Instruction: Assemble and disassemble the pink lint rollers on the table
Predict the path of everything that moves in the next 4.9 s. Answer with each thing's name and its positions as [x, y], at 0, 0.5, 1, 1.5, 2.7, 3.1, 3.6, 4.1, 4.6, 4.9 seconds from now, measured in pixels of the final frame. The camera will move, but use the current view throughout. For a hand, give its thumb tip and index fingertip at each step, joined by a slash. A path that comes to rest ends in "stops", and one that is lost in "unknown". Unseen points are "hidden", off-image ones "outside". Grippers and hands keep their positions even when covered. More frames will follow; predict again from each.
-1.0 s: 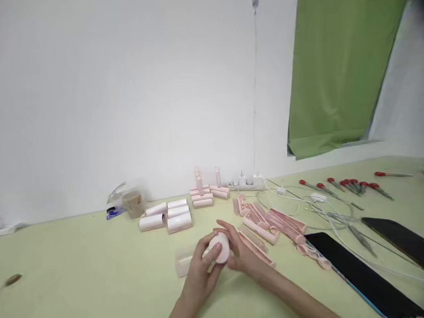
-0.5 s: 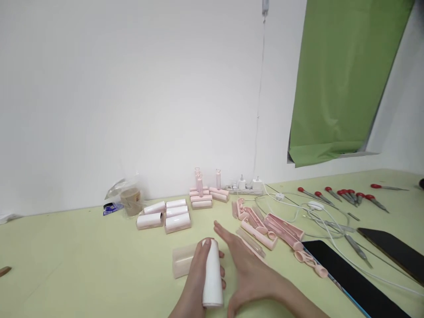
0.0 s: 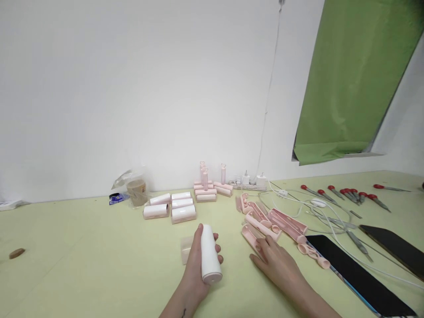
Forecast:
white lint roll: [210, 254] [199, 246] [211, 252] [220, 272] [213, 252] [221, 267] [219, 267] [218, 272] stops
pink roller frame: [252, 237] [229, 236] [219, 247] [229, 283] [213, 238] [219, 254] [217, 254] [215, 257] [219, 258] [218, 260]
translucent roller cover: [187, 249] [187, 249] [187, 249] [187, 249] [215, 267] [225, 277] stops
left hand: [206, 225]/[217, 236] [192, 221]/[194, 223] [215, 226]/[203, 219] [232, 294]/[229, 266] [209, 269]/[204, 247] [215, 280]/[211, 253] [213, 280]/[203, 245] stops
right hand: [258, 254]/[258, 251] [226, 229]/[219, 222] [223, 233]/[216, 226] [237, 280]/[233, 272] [223, 240]/[214, 231] [230, 255]/[217, 249] [225, 255]/[215, 248] [226, 262]/[215, 257] [258, 221]/[256, 226] [252, 234]/[259, 234]

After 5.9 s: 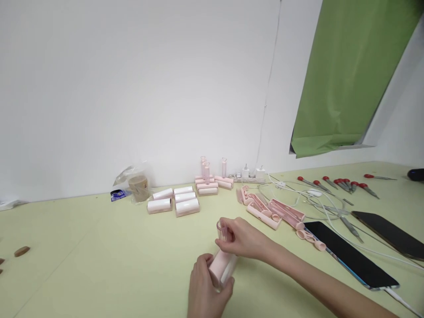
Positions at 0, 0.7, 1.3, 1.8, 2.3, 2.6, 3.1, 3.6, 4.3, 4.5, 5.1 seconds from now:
pink roller frame: [220, 262] [220, 262] [229, 252] [232, 253] [233, 253] [233, 252] [234, 253] [235, 254] [238, 248] [238, 243] [236, 255]
translucent pink handle tube: [223, 233] [226, 234] [236, 235] [235, 238] [230, 234] [229, 235] [227, 230] [230, 238] [231, 236] stops
pink heart loop cap: [304, 236] [304, 236] [272, 223] [243, 211] [227, 217] [227, 216] [225, 214] [226, 214] [226, 214] [225, 215] [227, 218]
left hand: [227, 278]/[214, 260] [222, 282]/[215, 264] [237, 217]/[237, 214] [216, 207]/[232, 236] [213, 208]/[225, 235] [211, 206]/[229, 230] [210, 205]/[227, 228] [206, 212]/[230, 220] [222, 221]/[229, 245] [216, 221]/[211, 236] [236, 226]/[229, 243]
right hand: [222, 240]/[229, 238] [222, 246]/[233, 242] [300, 229]/[299, 233] [245, 207]/[247, 210] [227, 224]/[223, 203] [228, 223]/[222, 226] [218, 219]/[225, 232] [221, 221]/[221, 232] [224, 230]/[198, 235] [222, 234]/[210, 252] [238, 277]/[225, 233]

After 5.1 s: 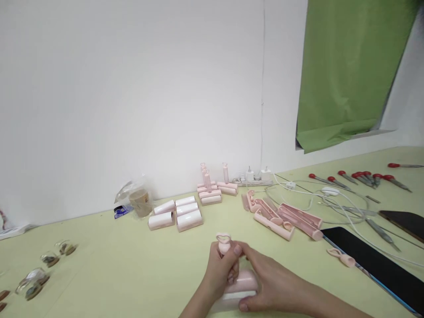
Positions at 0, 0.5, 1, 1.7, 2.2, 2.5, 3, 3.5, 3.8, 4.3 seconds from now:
white lint roll: [235, 298] [226, 196] [224, 192] [227, 193] stops
pink roller frame: [241, 282] [226, 189] [223, 187] [227, 188] stops
translucent roller cover: [232, 306] [226, 199] [223, 194] [228, 196] stops
translucent pink handle tube: [229, 263] [228, 177] stops
pink heart loop cap: [224, 241] [228, 164] [226, 165] stops
white lint roll: [189, 219] [189, 219] [189, 219] [196, 223] [238, 248] [249, 243] [252, 247] [255, 279] [256, 280] [230, 237]
translucent roller cover: [190, 225] [190, 225] [190, 225] [198, 228] [232, 242] [225, 226] [219, 235] [225, 230] stops
left hand: [238, 246]/[233, 266] [173, 227]/[167, 224] [178, 234]/[171, 228] [191, 230]/[186, 225] [243, 215]/[230, 221] [221, 200]/[218, 208] [224, 245]/[217, 224] [229, 240]/[235, 232] [235, 245]/[239, 234] [221, 247]/[222, 227]
right hand: [247, 308]/[230, 251] [228, 199]/[230, 190] [225, 188]/[226, 184] [233, 250]/[226, 247] [243, 221]/[227, 235] [246, 221]/[234, 228] [243, 227]/[235, 229] [235, 253]/[234, 269] [236, 248]/[233, 271] [241, 232]/[230, 235]

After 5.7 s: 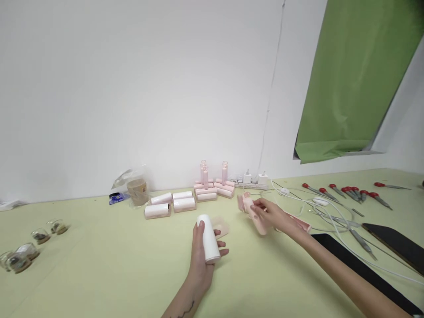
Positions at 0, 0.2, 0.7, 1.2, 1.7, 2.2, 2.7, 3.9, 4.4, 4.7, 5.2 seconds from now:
white lint roll: [209, 238] [207, 238] [209, 240] [209, 241] [220, 250] [211, 248] [206, 275] [213, 251] [220, 257] stops
translucent roller cover: [221, 227] [221, 227] [221, 227] [221, 227] [221, 227] [221, 227] [221, 227] [220, 262] [222, 264] stops
pink roller frame: [255, 217] [252, 223] [257, 214] [225, 247] [232, 254] [220, 265] [216, 292] [209, 238] [219, 247] stops
translucent pink handle tube: [240, 203] [240, 203] [240, 203] [240, 203] [240, 203] [240, 203] [240, 203] [240, 203] [236, 211] [233, 217] [227, 228]
left hand: [203, 222]/[207, 222] [203, 222]/[206, 222] [207, 224]/[204, 219] [206, 228]/[205, 223] [216, 232]/[218, 225] [228, 254]/[217, 225] [207, 316]/[215, 260] [209, 265]/[206, 240] [208, 263]/[207, 238] [209, 266]/[210, 243] [208, 266]/[206, 243]
right hand: [252, 206]/[251, 210] [244, 210]/[248, 215] [251, 201]/[248, 204] [216, 230]/[211, 225] [224, 227]/[216, 227] [225, 231]/[219, 227] [225, 278]/[221, 280] [214, 240]/[205, 233] [223, 209]/[220, 209] [228, 194]/[229, 189] [220, 232]/[225, 234]

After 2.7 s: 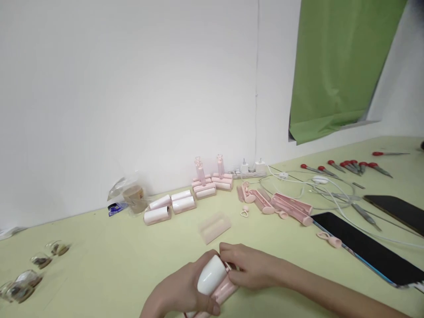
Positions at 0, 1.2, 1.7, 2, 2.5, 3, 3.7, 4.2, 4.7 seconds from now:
white lint roll: [211, 276] [216, 249] [224, 255] [224, 257] [225, 257] [226, 257] [228, 266] [232, 281] [218, 268]
translucent roller cover: [215, 228] [221, 263] [224, 268] [223, 269] [224, 270] [226, 269] [224, 279] [230, 299] [218, 282]
pink roller frame: [223, 292] [210, 237] [222, 244] [222, 245] [222, 247] [223, 246] [219, 262] [227, 269] [212, 258]
translucent pink handle tube: [240, 194] [240, 194] [236, 204] [234, 211] [228, 225] [218, 225] [225, 233] [223, 237] [226, 242]
left hand: outside/[219, 259] [213, 264]/[209, 239] [212, 262]/[209, 236] [214, 265]/[213, 242] [213, 266]/[209, 242] [214, 266]/[210, 241] [230, 285]/[212, 263] [243, 292]/[221, 269] [207, 283]/[203, 254]
right hand: [231, 276]/[227, 278] [215, 239]/[205, 232] [222, 205]/[220, 205] [227, 188]/[228, 183] [221, 229]/[227, 231] [216, 235]/[224, 232] [221, 242]/[233, 245] [220, 239]/[231, 245] [223, 252]/[221, 239]

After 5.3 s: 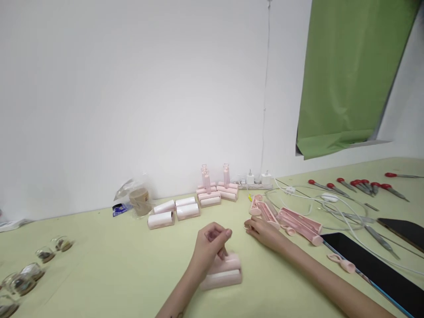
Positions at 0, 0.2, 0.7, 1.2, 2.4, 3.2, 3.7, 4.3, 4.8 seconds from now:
pink heart loop cap: [248, 227] [244, 223] [212, 227] [210, 222] [214, 231] [214, 222] [215, 228] [223, 237] [212, 223]
left hand: [231, 229]/[226, 233] [227, 226]/[221, 242] [201, 222]/[221, 245] [200, 221]/[218, 241] [214, 236]/[221, 247] [200, 224]/[222, 250] unknown
right hand: [247, 229]/[245, 230] [243, 219]/[243, 226] [213, 219]/[212, 227] [210, 228]/[217, 232] [212, 250]/[193, 257] [203, 226]/[191, 228] [202, 243]/[191, 242] unknown

